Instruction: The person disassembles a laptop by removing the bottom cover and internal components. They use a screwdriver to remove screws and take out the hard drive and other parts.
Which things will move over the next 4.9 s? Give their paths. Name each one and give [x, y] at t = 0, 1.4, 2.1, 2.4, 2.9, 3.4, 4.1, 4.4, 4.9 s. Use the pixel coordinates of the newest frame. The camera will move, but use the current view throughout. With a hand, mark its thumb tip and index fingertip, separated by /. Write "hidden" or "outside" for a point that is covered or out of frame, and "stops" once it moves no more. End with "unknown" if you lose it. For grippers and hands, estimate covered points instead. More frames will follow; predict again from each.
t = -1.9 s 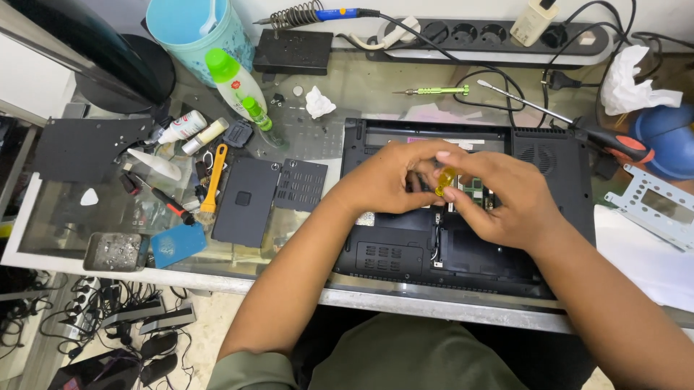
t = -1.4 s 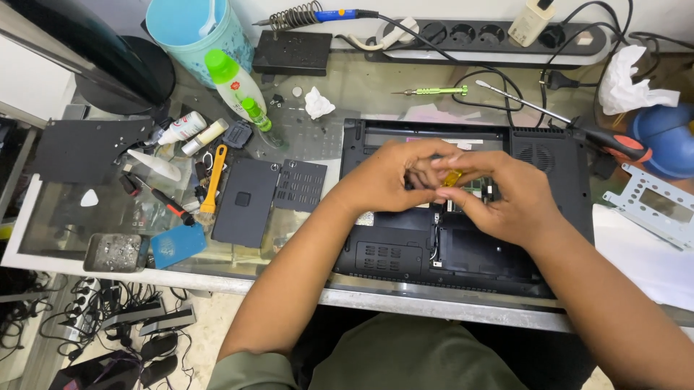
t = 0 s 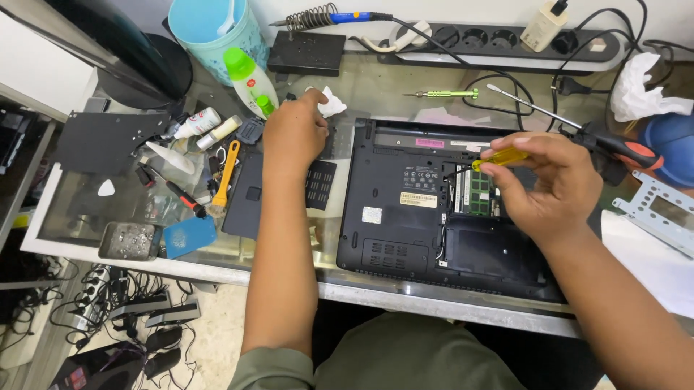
small yellow-handled screwdriver: [493, 161] [443, 134] [443, 130] [435, 133] [434, 134] [434, 136] [429, 155] stops
left hand: [312, 129]/[324, 104] [432, 150]/[440, 117] [337, 89]/[350, 87] [370, 106]/[372, 111] [429, 169]/[420, 147] [432, 150]/[433, 125] [431, 164]/[443, 131] [436, 163]/[440, 126] [443, 166]/[442, 125]
right hand: [487, 163]/[520, 145] [445, 145]/[449, 118] [446, 140]/[450, 121] [442, 146]/[441, 127] [426, 168]/[419, 151] [425, 151]/[426, 128] [419, 154]/[426, 148] [423, 153]/[428, 146] [430, 149]/[433, 152]

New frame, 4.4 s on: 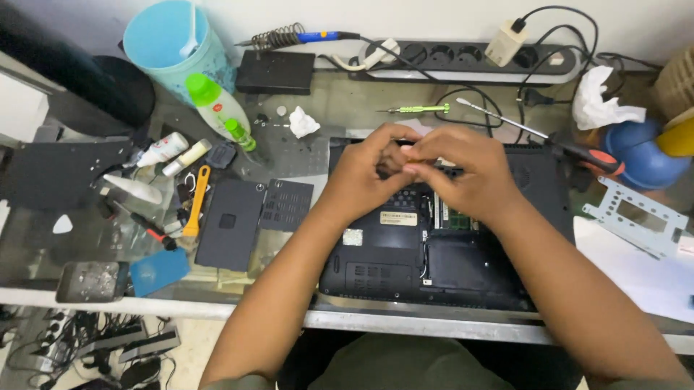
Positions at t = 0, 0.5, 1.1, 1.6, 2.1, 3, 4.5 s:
small yellow-handled screwdriver: [408, 165] [409, 164] [419, 166] [419, 157] [419, 157] [420, 156] [440, 139]
left hand: [415, 174]/[416, 136] [422, 177]/[418, 135] [417, 175]/[420, 133] [422, 178]/[419, 136] [417, 177]/[416, 135] [416, 174]/[415, 130] [287, 141]/[293, 111]
right hand: [401, 164]/[406, 157] [408, 161]/[411, 163] [411, 161]/[412, 140] [409, 163]/[410, 146] [416, 156]/[409, 140] [415, 154]/[412, 129] [440, 134]/[449, 117]

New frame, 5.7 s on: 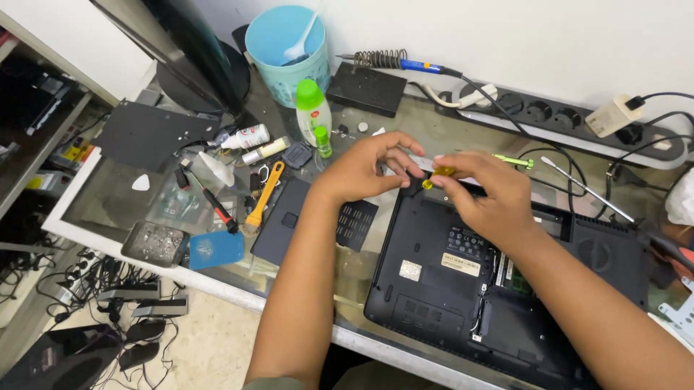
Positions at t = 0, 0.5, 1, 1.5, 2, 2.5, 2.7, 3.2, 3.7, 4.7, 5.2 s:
small yellow-handled screwdriver: [435, 178] [422, 179] [423, 175] [423, 171] [428, 181] [416, 186] [411, 188] [414, 179] [428, 169] [432, 174] [455, 151]
left hand: [408, 183]/[424, 153] [418, 194]/[431, 157] [412, 193]/[427, 157] [420, 199]/[433, 156] [423, 205]/[434, 163] [418, 201]/[431, 158] [420, 200]/[434, 158] [417, 199]/[430, 150] [423, 202]/[432, 150] [391, 188]/[401, 176] [394, 184]/[404, 164]
right hand: [434, 174]/[435, 159] [423, 173]/[419, 164] [409, 185]/[425, 177] [437, 272]/[423, 222] [446, 268]/[435, 226] [429, 186]/[427, 181] [419, 192]/[411, 174] [418, 196]/[408, 172] [411, 185]/[411, 160] [423, 184]/[422, 150] [450, 161]/[460, 124]

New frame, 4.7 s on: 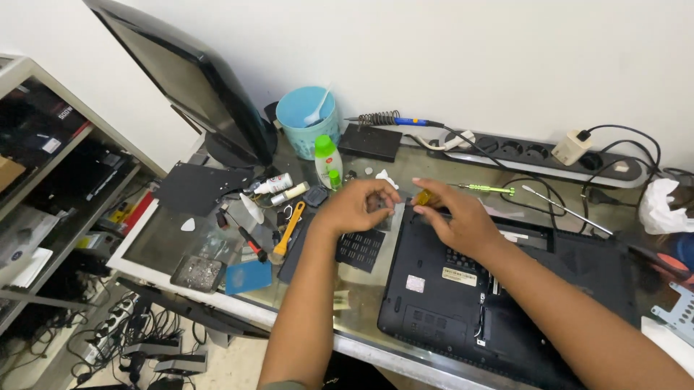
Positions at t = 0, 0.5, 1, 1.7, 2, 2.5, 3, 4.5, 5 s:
small yellow-handled screwdriver: [422, 198] [437, 179] [429, 180] [427, 185] [430, 181] [422, 189] [427, 181] [421, 186] [423, 187]
left hand: [391, 212]/[398, 202] [394, 211]/[401, 195] [377, 207]/[386, 189] [419, 203]/[426, 171] [421, 199]/[425, 171] [422, 201]/[422, 172] [421, 195]/[422, 169] [423, 198]/[421, 169] [427, 199]/[421, 170]
right hand: [417, 207]/[412, 179] [435, 187]/[438, 158] [429, 187]/[426, 160] [427, 192]/[427, 166] [424, 186]/[429, 171] [421, 181]/[417, 169] [427, 177]/[426, 165] [419, 182]/[422, 175] [422, 179]/[430, 172]

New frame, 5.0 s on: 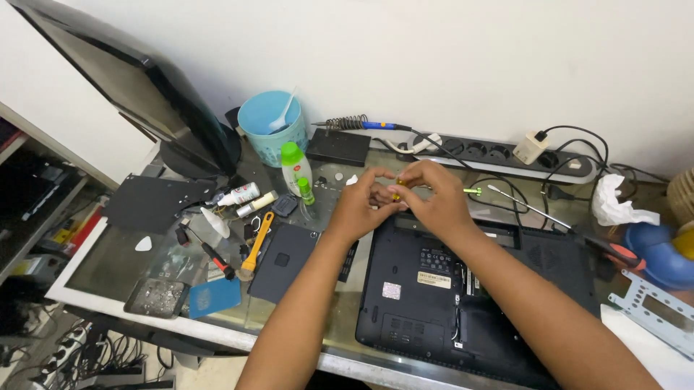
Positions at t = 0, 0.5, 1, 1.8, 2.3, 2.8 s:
left hand: [401, 205]/[394, 176] [392, 200]/[397, 165] [387, 200]/[389, 165] [393, 202]/[388, 171] [399, 202]/[383, 168] [403, 206]/[391, 164]
right hand: [395, 185]/[403, 178] [396, 192]/[399, 179] [394, 201]/[399, 176] [394, 183]/[400, 174] stops

